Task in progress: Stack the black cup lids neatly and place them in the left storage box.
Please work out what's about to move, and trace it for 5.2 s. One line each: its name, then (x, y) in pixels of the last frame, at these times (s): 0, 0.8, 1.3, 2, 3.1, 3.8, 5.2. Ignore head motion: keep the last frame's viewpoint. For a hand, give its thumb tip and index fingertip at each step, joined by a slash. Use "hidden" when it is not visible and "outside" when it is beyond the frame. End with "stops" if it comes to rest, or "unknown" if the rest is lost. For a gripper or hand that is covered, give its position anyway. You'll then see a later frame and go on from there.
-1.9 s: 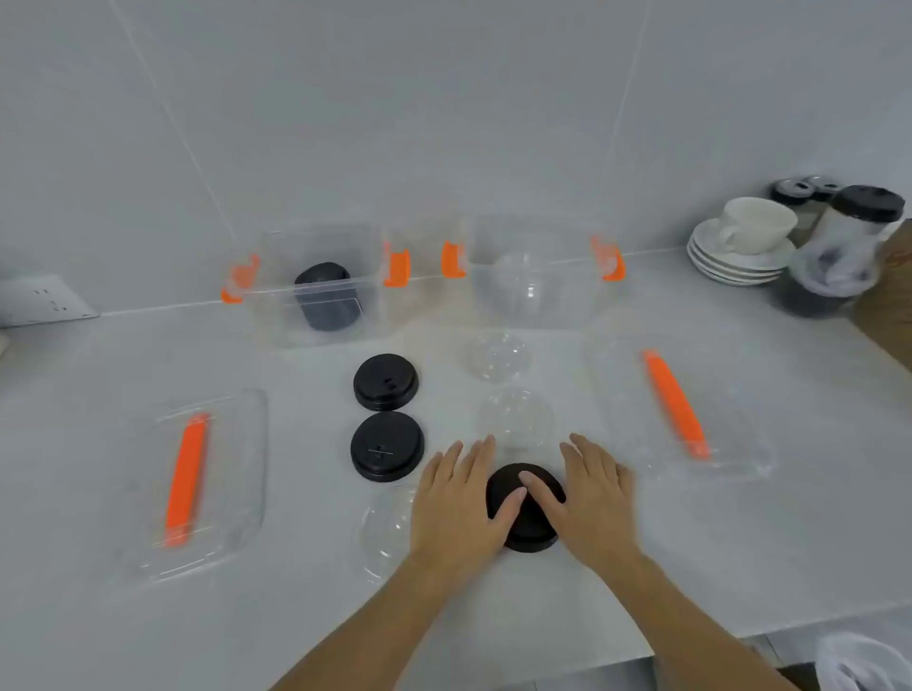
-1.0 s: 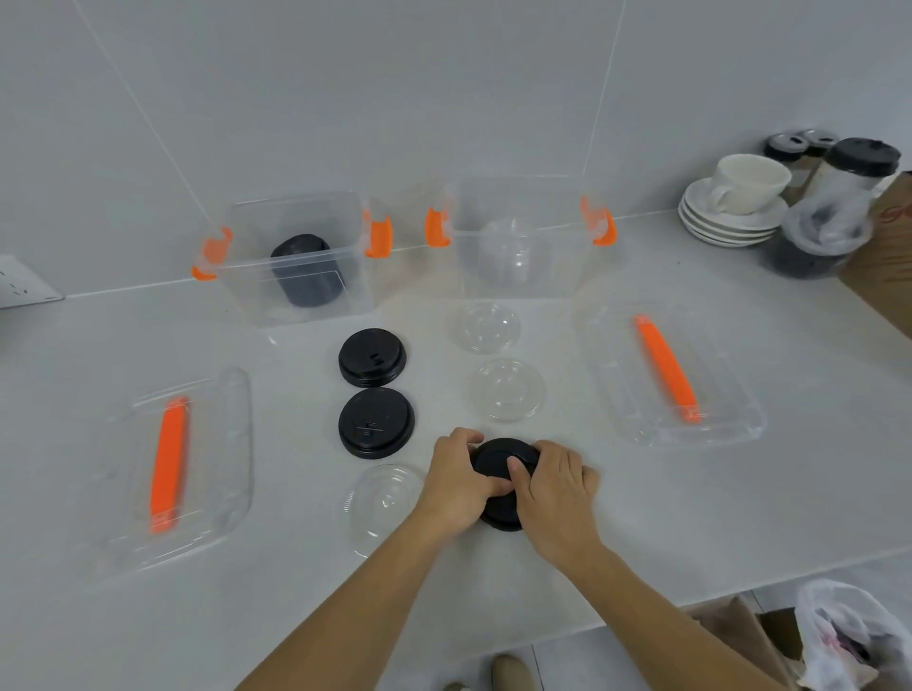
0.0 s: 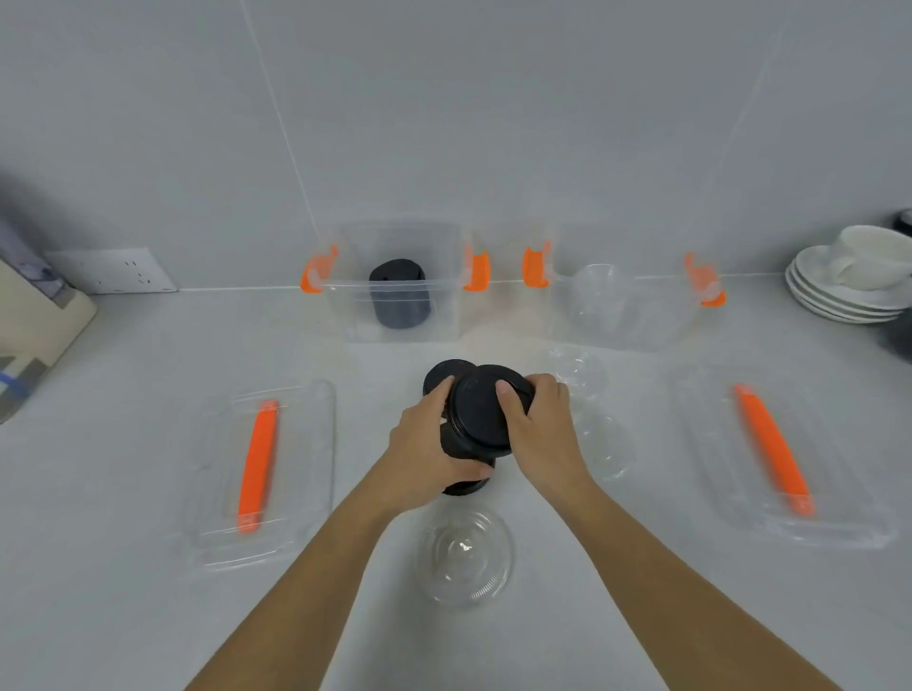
black cup lid: (489, 407) (455, 448) (451, 449) (451, 358) (453, 373) (462, 361) (395, 215)
black cup lid: (465, 477) (465, 477) (442, 475) (443, 384) hidden hidden hidden
left hand: (495, 469)/(486, 389) (462, 486)/(445, 431) (458, 488)/(425, 443) (463, 405)/(428, 362) (462, 410)/(434, 385) (469, 399)/(443, 361) (388, 210)/(392, 230)
right hand: (504, 380)/(515, 381) (465, 425)/(484, 429) (452, 429)/(476, 430) (456, 335)/(470, 334) (454, 354)/(465, 356) (461, 350)/(472, 342) (398, 200)/(412, 207)

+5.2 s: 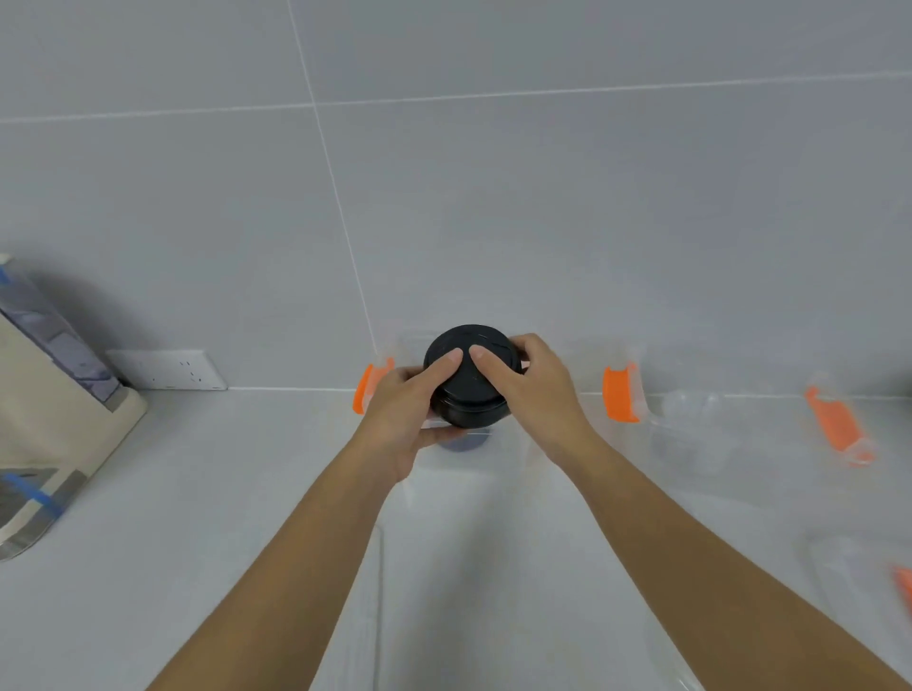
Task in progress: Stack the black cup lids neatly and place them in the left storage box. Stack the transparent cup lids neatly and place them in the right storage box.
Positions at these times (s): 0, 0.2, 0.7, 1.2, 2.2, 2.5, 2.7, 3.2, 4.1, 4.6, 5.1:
black cup lid: (472, 365) (457, 342) (447, 364) (451, 379) stops
transparent cup lid: outside outside outside outside outside outside outside outside outside outside (639, 582)
left hand: (462, 355)/(464, 371) (449, 330)/(451, 350) (437, 352)/(439, 365) (443, 368)/(444, 372) (437, 352)/(438, 360) (441, 321)/(426, 309) (451, 344)/(437, 313) (498, 532)/(465, 450) outside outside/(534, 688) (659, 603)/(619, 536)
right hand: (475, 344)/(488, 345) (457, 319)/(473, 327) (445, 346)/(463, 360) (448, 358)/(469, 370) (458, 350)/(485, 341) (480, 318)/(508, 302) (512, 319)/(549, 286) (536, 538)/(609, 431) outside outside/(589, 681) (696, 604)/(689, 579)

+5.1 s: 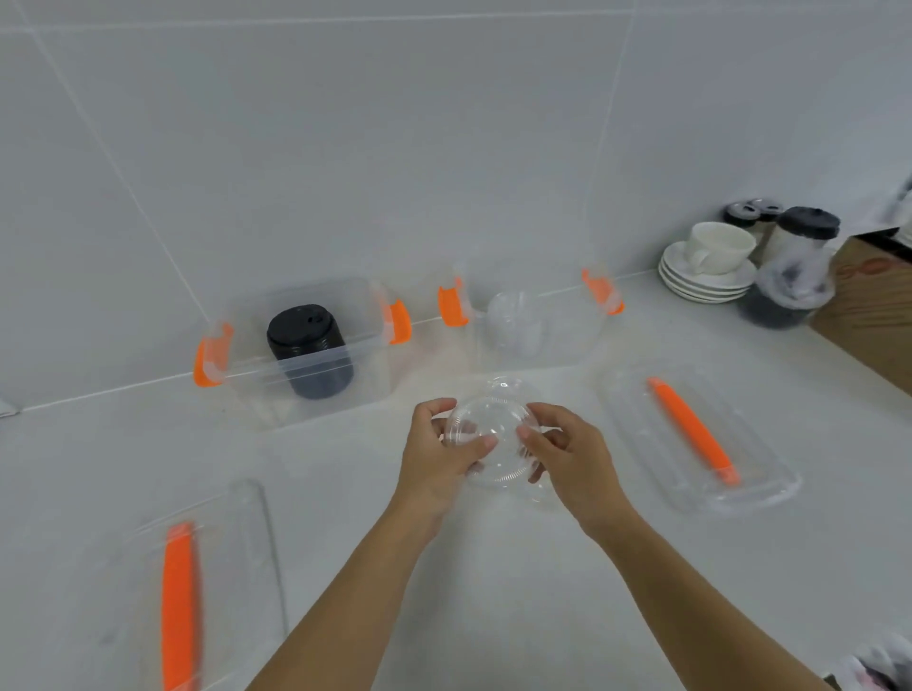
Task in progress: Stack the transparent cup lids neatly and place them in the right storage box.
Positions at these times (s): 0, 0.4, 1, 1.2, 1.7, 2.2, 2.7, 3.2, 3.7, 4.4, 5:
transparent cup lid: (490, 439) (543, 434) (558, 458) (557, 455) (552, 447) (538, 375) (519, 379) (513, 386) (513, 390) (540, 271) (533, 202)
left hand: (494, 434)/(461, 400) (507, 413)/(507, 408) (521, 447)/(525, 442) (527, 467)/(531, 471) (545, 472)/(517, 443) (502, 376)/(502, 375) (490, 391)/(498, 391) (488, 397)/(491, 396) (502, 391)/(487, 390) (516, 275)/(505, 274) (516, 204)/(508, 205)
right hand: (520, 427)/(514, 413) (572, 423)/(567, 418) (575, 453)/(576, 441) (566, 455)/(577, 446) (553, 456)/(567, 438) (543, 379)/(550, 365) (524, 387)/(532, 383) (516, 392)/(530, 379) (513, 398)/(526, 374) (540, 280)/(558, 251) (534, 204)/(549, 190)

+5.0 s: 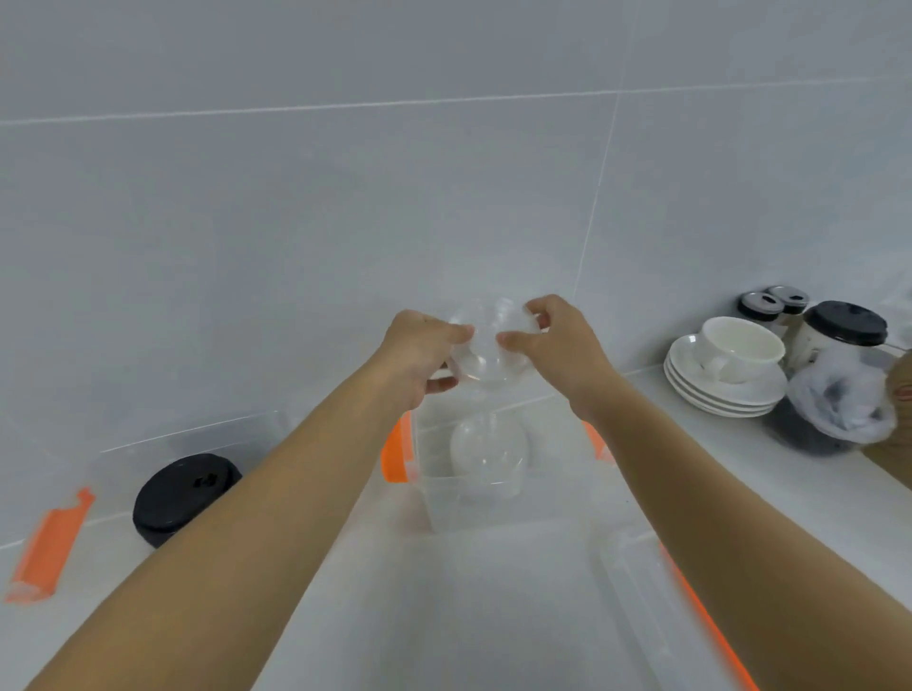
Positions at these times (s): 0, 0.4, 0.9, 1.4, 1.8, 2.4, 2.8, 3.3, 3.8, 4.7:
transparent cup lid: (490, 342) (486, 422) (487, 434) (485, 438) (484, 439) (489, 429) stops
left hand: (473, 331)/(461, 335) (472, 408)/(471, 410) (480, 423)/(468, 422) (478, 447)/(466, 439) (486, 400)/(454, 387) (460, 436)/(472, 433) (456, 442)/(475, 441) (459, 443)/(477, 436) (457, 402)/(463, 407) (44, 400)/(49, 410)
right hand: (498, 330)/(519, 304) (488, 405)/(507, 393) (489, 426)/(505, 410) (486, 432)/(502, 414) (487, 423)/(505, 405) (517, 426)/(511, 436) (507, 420)/(505, 429) (520, 437)/(515, 436) (510, 391)/(522, 405) (186, 389)/(228, 373)

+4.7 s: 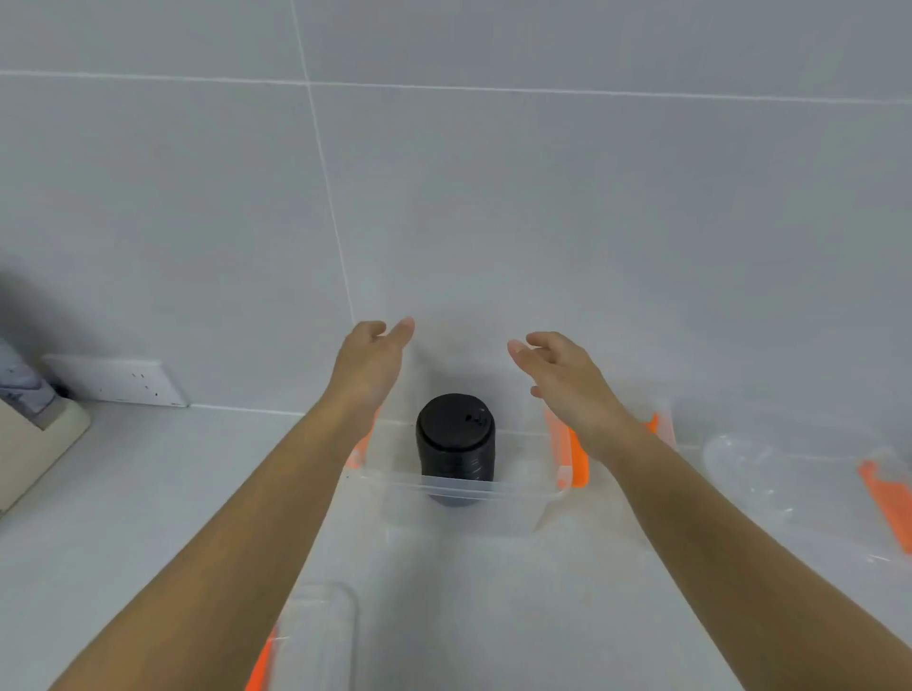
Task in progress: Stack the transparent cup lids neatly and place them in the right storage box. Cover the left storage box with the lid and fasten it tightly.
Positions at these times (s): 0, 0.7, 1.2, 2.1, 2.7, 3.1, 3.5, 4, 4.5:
clear box lid with orange handle: (302, 644) (302, 644) (302, 644) (302, 644) (302, 644) (302, 644) (302, 644) (302, 644) outside
left hand: (409, 315)/(390, 323) (454, 403)/(457, 424) (448, 422)/(458, 429) (448, 421)/(448, 425) (431, 357)/(422, 358) (311, 330)/(315, 296) (178, 583)/(158, 491) outside/(87, 689) outside/(140, 674)
right hand: (512, 337)/(523, 332) (468, 402)/(478, 427) (479, 409)/(468, 431) (475, 412)/(470, 430) (477, 354)/(491, 369) (477, 327)/(481, 336) (360, 514)/(412, 441) (297, 686)/(375, 601) outside/(339, 623)

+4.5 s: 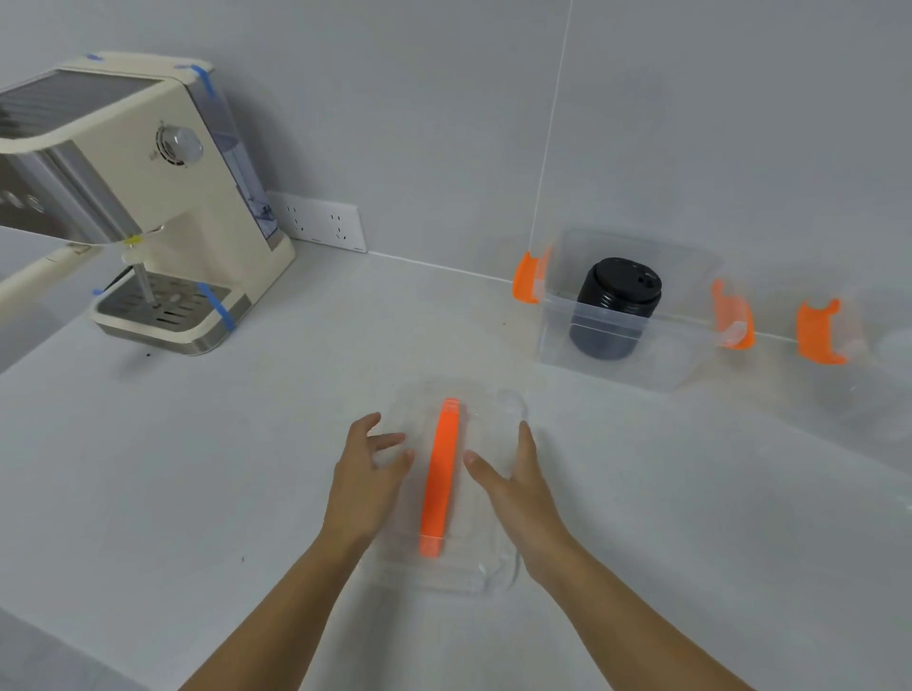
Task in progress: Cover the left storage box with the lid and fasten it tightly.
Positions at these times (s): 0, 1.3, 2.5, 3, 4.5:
clear box lid with orange handle: (440, 479) (572, 346) (667, 237) (649, 261) (637, 275)
left hand: (407, 449)/(379, 411) (570, 246)/(573, 216) (601, 236)/(554, 217) (585, 255)/(564, 232) (549, 263)/(533, 286)
right hand: (463, 447)/(518, 412) (665, 270)/(675, 277) (752, 254)/(748, 255) (727, 283)/(736, 292) (719, 289)/(716, 320)

